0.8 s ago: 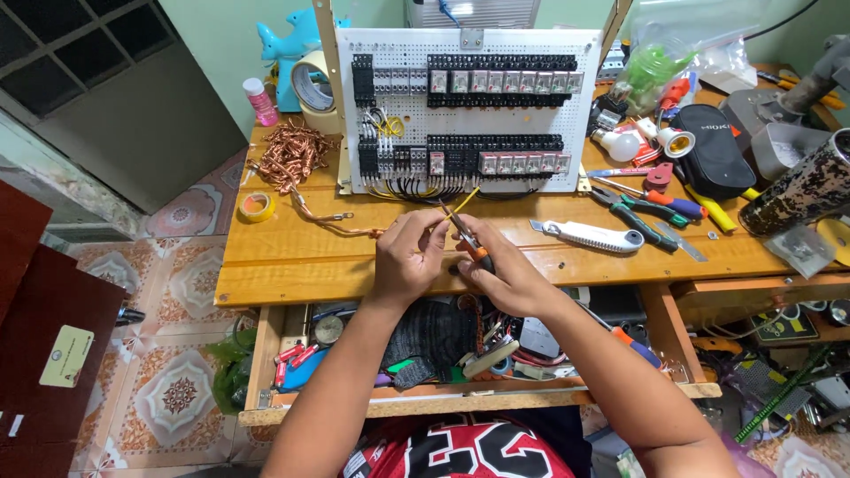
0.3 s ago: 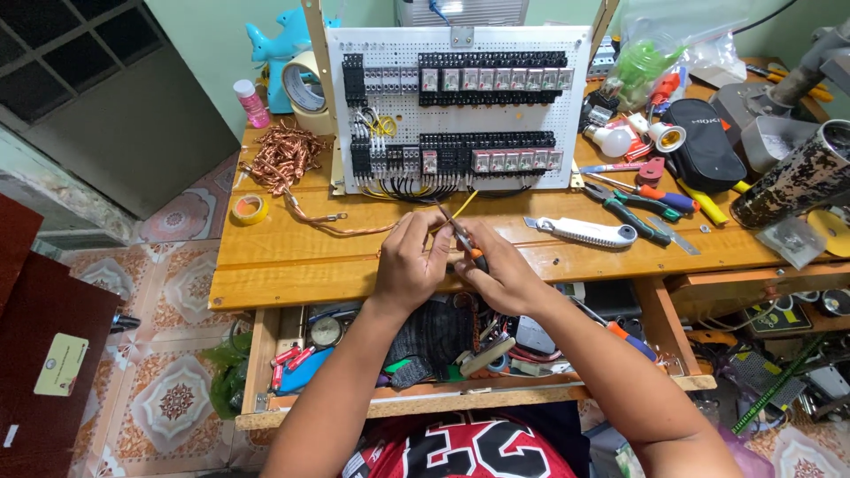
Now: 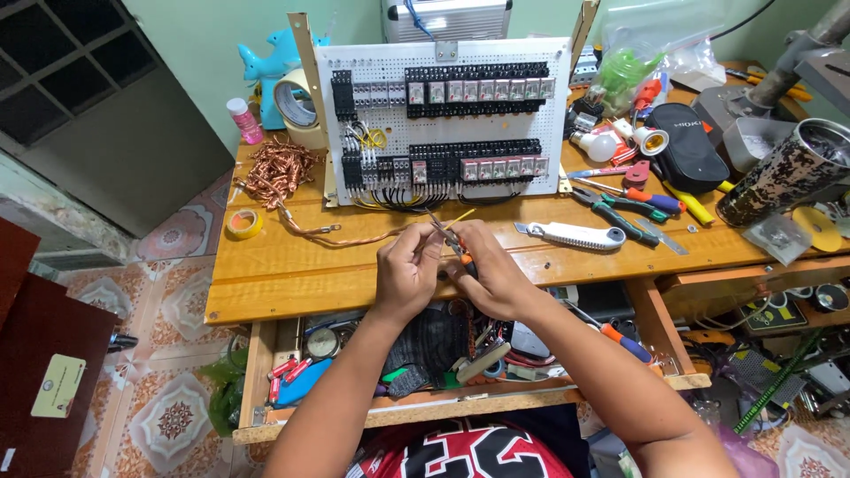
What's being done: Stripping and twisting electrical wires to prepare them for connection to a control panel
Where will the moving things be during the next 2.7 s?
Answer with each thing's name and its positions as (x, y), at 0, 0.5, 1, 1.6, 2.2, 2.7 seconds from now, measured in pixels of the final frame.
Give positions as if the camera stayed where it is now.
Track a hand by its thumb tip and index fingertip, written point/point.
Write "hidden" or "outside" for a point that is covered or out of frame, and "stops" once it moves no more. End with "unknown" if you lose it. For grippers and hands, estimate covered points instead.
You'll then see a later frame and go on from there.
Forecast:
orange-handled pliers: (457, 247) (460, 252) (471, 234) (464, 249) stops
short yellow wire: (452, 223) (445, 230) (448, 248) (446, 221) (444, 229) (441, 231)
left hand: (437, 233)/(443, 238) (471, 253)/(439, 256) (459, 239)/(430, 265) (434, 229)/(441, 232) (470, 252)/(438, 253) (463, 248)/(423, 266)
right hand: (448, 264)/(442, 235) (457, 269)/(442, 236) (467, 267)/(452, 220) (466, 270)/(441, 229) (466, 269)/(446, 235) (460, 281)/(441, 239)

